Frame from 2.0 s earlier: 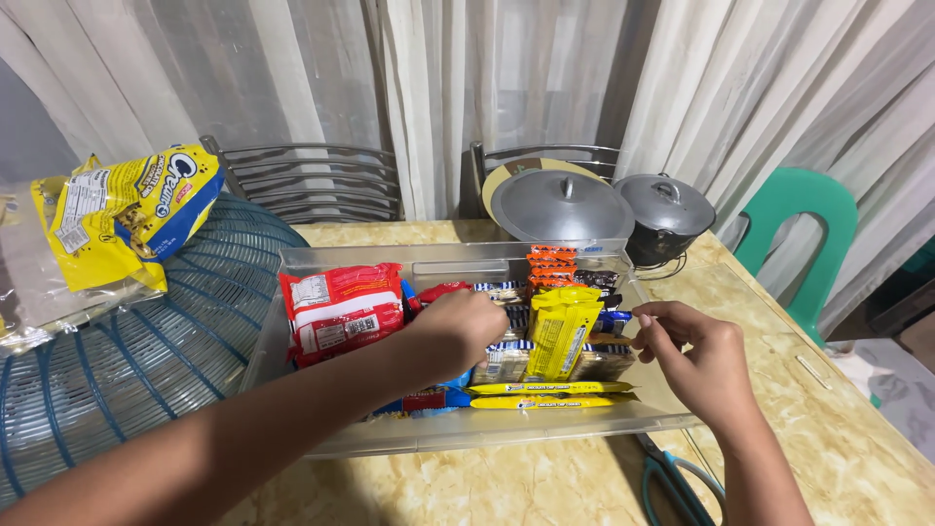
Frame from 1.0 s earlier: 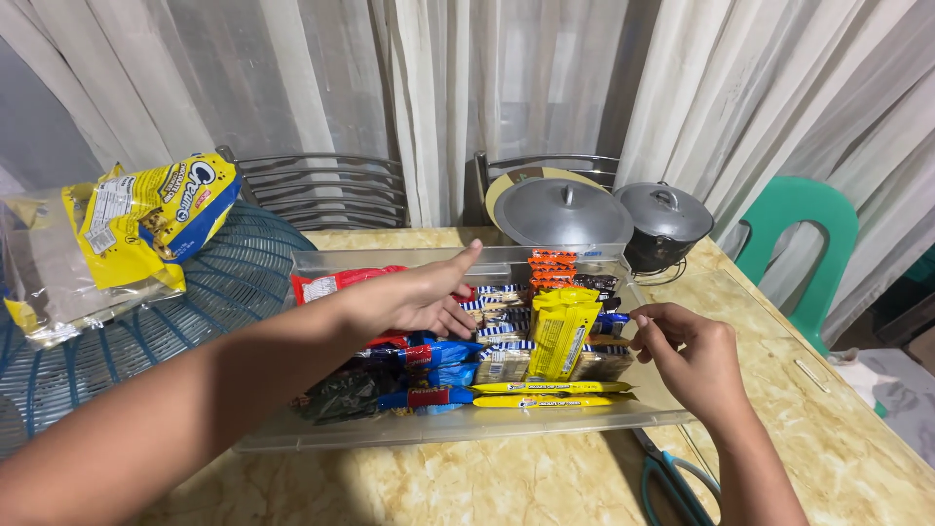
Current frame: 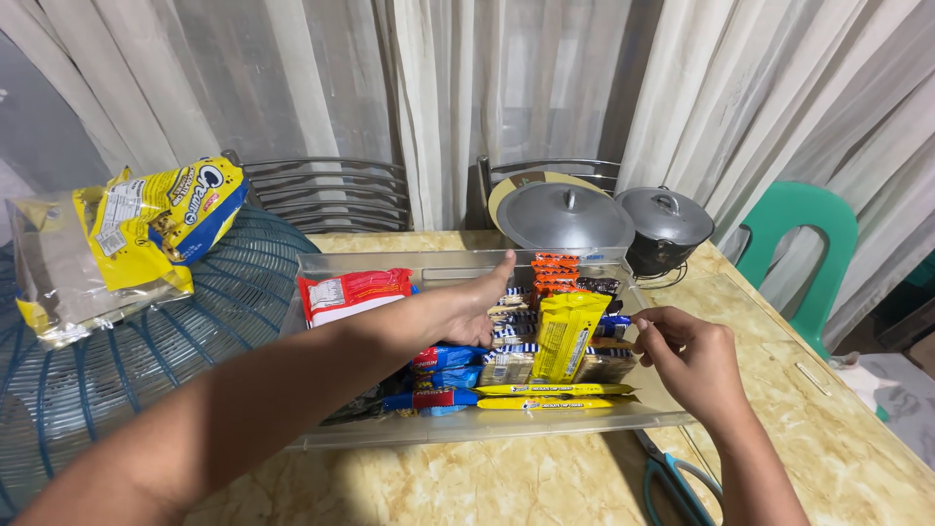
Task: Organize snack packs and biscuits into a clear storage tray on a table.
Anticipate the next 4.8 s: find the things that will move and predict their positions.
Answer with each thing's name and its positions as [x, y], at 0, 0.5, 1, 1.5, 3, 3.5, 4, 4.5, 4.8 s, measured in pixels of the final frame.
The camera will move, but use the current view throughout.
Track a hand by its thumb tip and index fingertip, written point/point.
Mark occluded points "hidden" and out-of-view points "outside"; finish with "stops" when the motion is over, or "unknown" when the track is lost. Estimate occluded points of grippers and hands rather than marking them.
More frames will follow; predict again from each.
left hand: [508, 252]/[519, 297] [448, 213]/[455, 261] [424, 271]/[437, 270] [460, 320]/[459, 313] [462, 307]/[465, 306] [378, 309]/[375, 267] [595, 328]/[595, 280] [600, 331]/[595, 280] [571, 279]/[561, 223]
right hand: [642, 325]/[636, 323] [643, 326]/[637, 325] [746, 358]/[739, 337] [774, 410]/[762, 391] [748, 416]/[737, 399] [737, 408]/[726, 390] [669, 323]/[667, 306] [670, 336]/[666, 321] [660, 333]/[655, 317]

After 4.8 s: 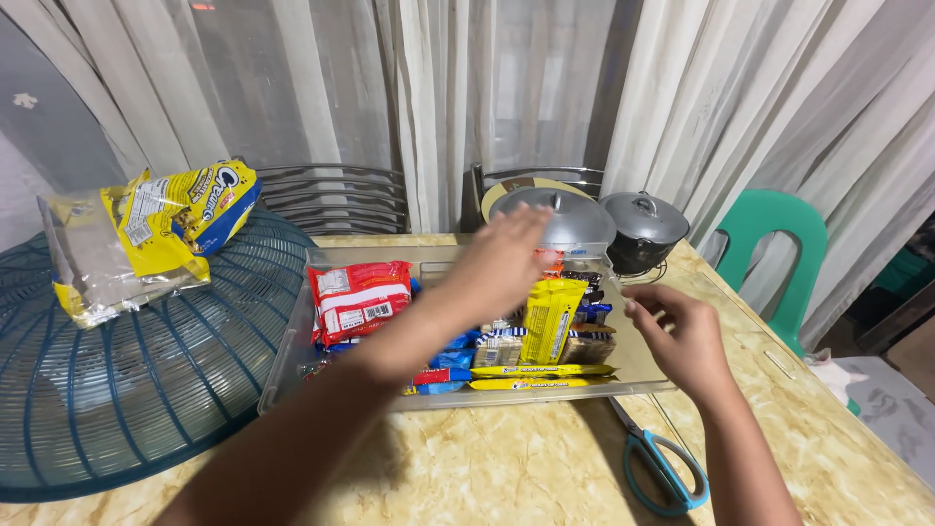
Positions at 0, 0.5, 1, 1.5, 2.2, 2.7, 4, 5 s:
yellow cookie pack: [551, 326] [546, 320] [545, 309] [562, 245] [562, 338] [557, 340] [563, 344] [542, 337]
left hand: [553, 253]/[545, 208] [480, 272]/[466, 208] [501, 267]/[488, 221] [563, 319]/[538, 295] [514, 356]/[508, 343] [507, 350]/[509, 341] [501, 363]/[495, 359] [497, 368]/[484, 347]
right hand: [631, 304]/[628, 291] [576, 297]/[572, 280] [581, 280]/[578, 273] [636, 194]/[644, 193] [614, 340]/[606, 320] [603, 351]/[597, 340] [610, 350]/[601, 338] [597, 342]/[595, 333]

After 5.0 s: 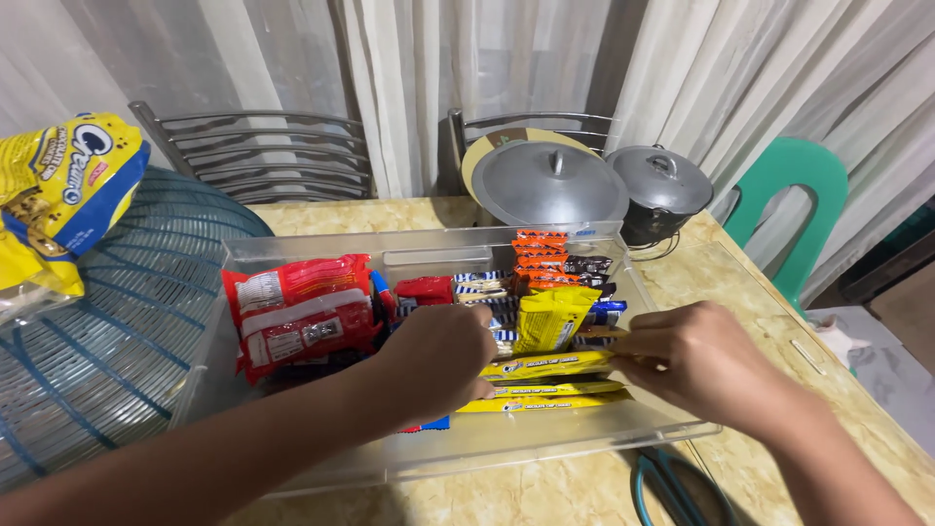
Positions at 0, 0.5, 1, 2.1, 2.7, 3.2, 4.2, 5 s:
yellow cookie pack: [548, 365] [558, 406] [553, 414] stops
yellow cookie pack: [552, 321] [552, 321] [552, 321] [576, 315] [644, 279] [591, 368] [550, 401] [550, 401]
left hand: [488, 400]/[470, 371] [485, 433]/[471, 416] [491, 356]/[472, 355] [519, 362]/[500, 316] [558, 377]/[511, 339] [495, 397]/[482, 377] [481, 374]/[468, 359] [472, 334]/[467, 317]
right hand: [619, 368]/[616, 354] [658, 409]/[656, 396] [618, 314]/[610, 295] [626, 265]/[623, 256] [766, 187]/[772, 195] [703, 355]/[708, 347] [634, 321]/[623, 302] [582, 315]/[565, 292]

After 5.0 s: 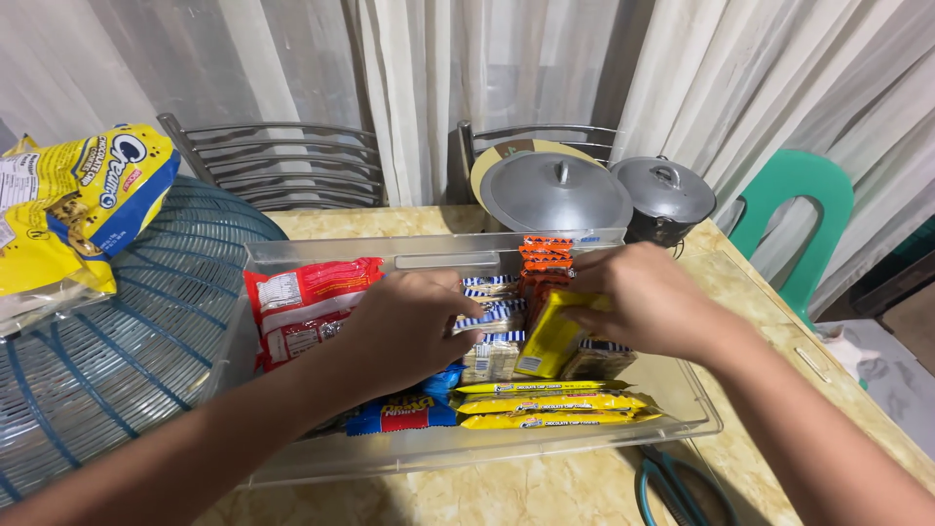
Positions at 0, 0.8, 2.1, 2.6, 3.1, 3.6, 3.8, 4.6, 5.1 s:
yellow cookie pack: [557, 333] [592, 299] [555, 379] [553, 391] stops
left hand: [477, 340]/[472, 324] [487, 335]/[489, 309] [494, 401]/[481, 385] [490, 405]/[475, 384] [434, 324]/[426, 321] [401, 293]/[417, 292] [409, 282]/[416, 277] [424, 310]/[427, 301] [426, 296]/[420, 286]
right hand: [582, 323]/[566, 300] [619, 275]/[622, 258] [643, 383]/[643, 365] [670, 385]/[654, 364] [569, 344]/[557, 345] [584, 354]/[575, 351] [567, 354]/[557, 351] [548, 360]/[533, 368] [696, 260]/[677, 257]

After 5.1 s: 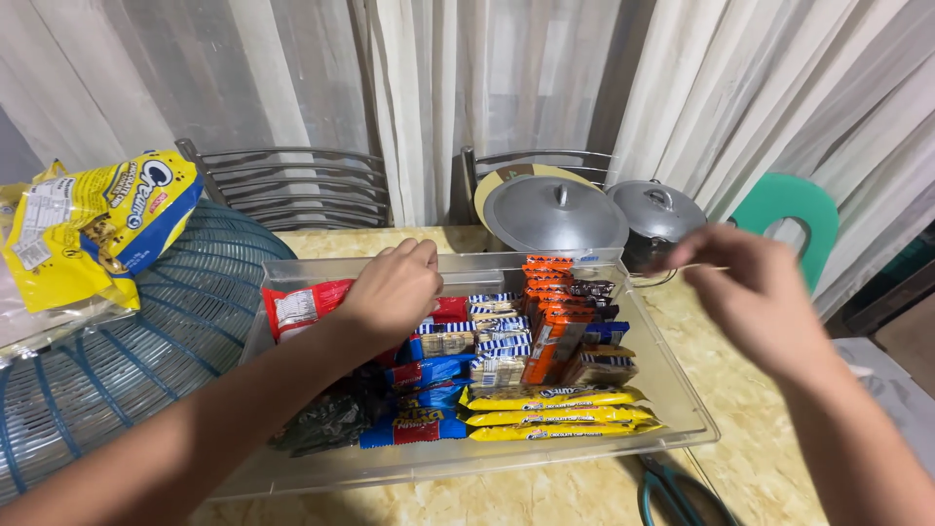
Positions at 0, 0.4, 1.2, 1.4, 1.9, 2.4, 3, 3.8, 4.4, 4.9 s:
small red snack pack: [450, 310] [453, 309] [583, 359] [574, 359] [570, 374] [563, 372] stops
small red snack pack: hidden hidden hidden hidden [447, 313] [447, 313] [447, 313] [453, 298] [553, 391] [554, 368]
left hand: [433, 307]/[427, 298] [433, 309]/[435, 283] [555, 317]/[549, 303] [547, 317]/[526, 310] [556, 334]/[555, 338] [531, 328]/[534, 327] [440, 284]/[434, 283] [439, 269]/[432, 264] [529, 387]/[533, 368] [527, 354]/[524, 349]
right hand: [687, 273]/[669, 271] [737, 266]/[730, 264] [752, 284]/[741, 282] [746, 291]/[735, 291] [724, 298]/[714, 301] [690, 308]/[678, 313] [697, 310]/[688, 305] [714, 327]/[701, 325] [715, 346]/[702, 342] [700, 343]/[687, 342]

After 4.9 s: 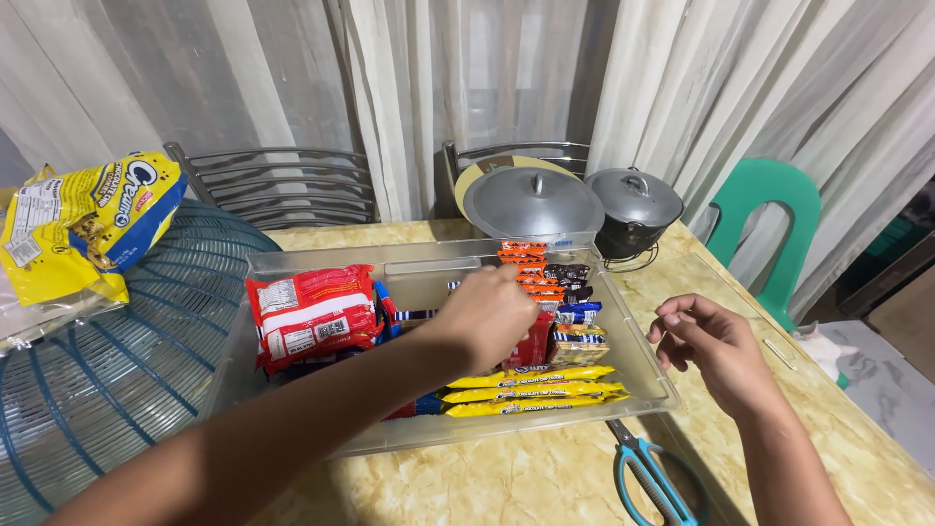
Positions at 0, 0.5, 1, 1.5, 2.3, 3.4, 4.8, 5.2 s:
blue-striped cracker pack: [415, 317] [415, 317] [426, 319] [435, 320] [430, 310] stops
left hand: [506, 331]/[502, 326] [519, 350]/[512, 351] [480, 285]/[478, 289] [426, 323]/[427, 306] [420, 282]/[417, 290] [420, 279]/[413, 277] [307, 368]/[315, 296] [298, 350]/[311, 285]
right hand: [672, 316]/[660, 316] [663, 316]/[653, 316] [664, 319]/[653, 318] [663, 303]/[655, 296] [662, 307]/[652, 304] [681, 328]/[671, 323] [743, 402]/[727, 394] [738, 381]/[723, 376]

